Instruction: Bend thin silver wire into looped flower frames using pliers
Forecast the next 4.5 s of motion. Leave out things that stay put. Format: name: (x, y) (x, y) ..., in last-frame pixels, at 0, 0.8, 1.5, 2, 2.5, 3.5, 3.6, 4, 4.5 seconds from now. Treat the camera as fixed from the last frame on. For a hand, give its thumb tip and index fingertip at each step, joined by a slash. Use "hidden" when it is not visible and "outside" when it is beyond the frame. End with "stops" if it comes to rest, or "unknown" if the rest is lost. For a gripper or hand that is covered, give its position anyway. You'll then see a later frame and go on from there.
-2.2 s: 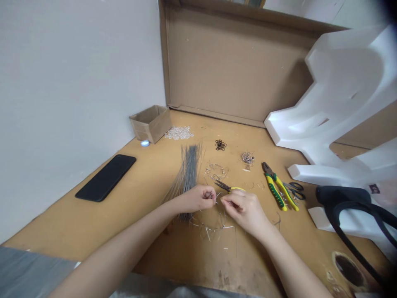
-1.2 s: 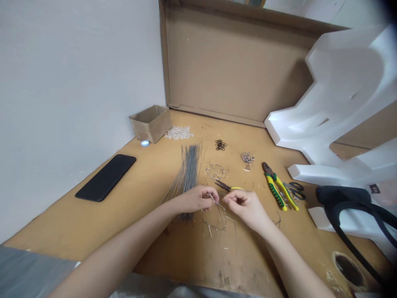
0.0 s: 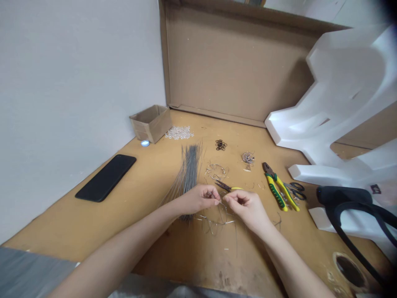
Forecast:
thin silver wire loop with beads: (216, 214) (217, 213) (220, 204) (219, 199) (220, 200) (223, 206) (222, 207) (221, 212) (220, 214)
left hand: (221, 203)/(219, 202) (222, 203)/(220, 202) (216, 188)/(212, 188) (215, 183)/(211, 185) (216, 184)/(212, 185) (218, 191)/(215, 190) (218, 192)/(215, 192) (223, 199)/(221, 197) (222, 200)/(221, 203)
right hand: (226, 198)/(225, 204) (225, 196)/(224, 204) (232, 189)/(224, 191) (228, 201)/(225, 184) (228, 199)/(226, 184) (232, 192)/(228, 193) (232, 192)/(228, 194) (231, 197)/(227, 199) (228, 199)/(225, 201)

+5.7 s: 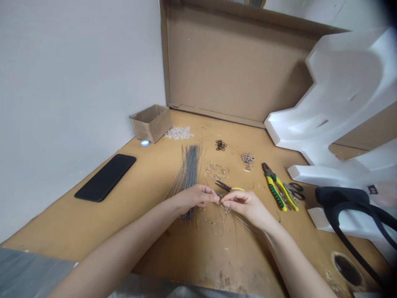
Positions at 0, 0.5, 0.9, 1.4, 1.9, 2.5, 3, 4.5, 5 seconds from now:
thin silver wire loop with beads: (216, 214) (217, 213) (217, 213) (218, 212) (220, 207) (224, 201) (225, 197) (224, 200) (224, 202)
left hand: (220, 199)/(218, 203) (220, 196)/(219, 202) (221, 198)/(218, 201) (222, 199)/(218, 202) (215, 186)/(210, 169) (229, 200)/(231, 210) (228, 197)/(228, 203) (224, 199)/(223, 207) (221, 201)/(220, 201)
right hand: (224, 203)/(222, 204) (222, 204)/(221, 203) (223, 203)/(224, 203) (222, 203)/(225, 205) (226, 199)/(229, 199) (228, 194)/(231, 195) (227, 194)/(230, 194) (225, 196)/(226, 196) (222, 197)/(224, 197)

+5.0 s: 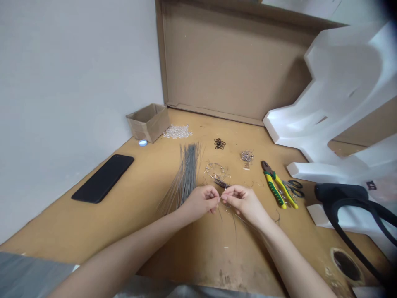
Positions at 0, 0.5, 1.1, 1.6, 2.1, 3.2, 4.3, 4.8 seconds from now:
thin silver wire loop with beads: (223, 200) (222, 200) (221, 197) (219, 191) (220, 195) (221, 208) (222, 207) (223, 205)

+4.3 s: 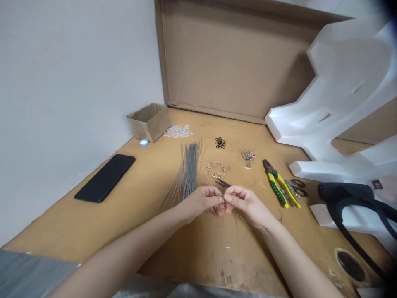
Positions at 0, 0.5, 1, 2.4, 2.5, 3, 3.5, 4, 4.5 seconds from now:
thin silver wire loop with beads: (223, 207) (224, 205) (225, 207) (223, 201) (223, 201) (220, 198) (221, 199) (221, 199) (221, 209)
left hand: (227, 201)/(223, 202) (227, 201)/(225, 205) (226, 200)/(225, 203) (229, 202)/(224, 206) (228, 203)/(224, 206) (224, 192)/(222, 194) (224, 192)/(220, 197) (224, 192)/(218, 200) (226, 198)/(220, 212)

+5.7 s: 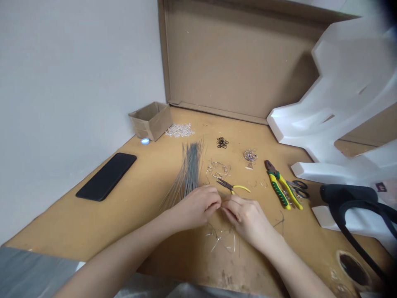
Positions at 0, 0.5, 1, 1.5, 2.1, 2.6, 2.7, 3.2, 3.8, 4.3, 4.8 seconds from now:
thin silver wire loop with beads: (222, 229) (222, 228) (219, 222) (221, 221) (224, 221) (226, 220) stops
left hand: (220, 204)/(218, 215) (220, 202)/(219, 207) (222, 202)/(220, 205) (224, 201)/(220, 204) (220, 198)/(221, 202) (218, 197)/(221, 201) (218, 196)/(220, 200) (218, 197)/(220, 201) (218, 197)/(219, 200) (219, 198)/(219, 202) (218, 200)/(220, 202)
right hand: (225, 207)/(223, 212) (223, 206)/(223, 209) (223, 203)/(224, 206) (224, 202)/(225, 206) (225, 201)/(226, 204) (225, 200)/(225, 202) (225, 200)/(224, 202) stops

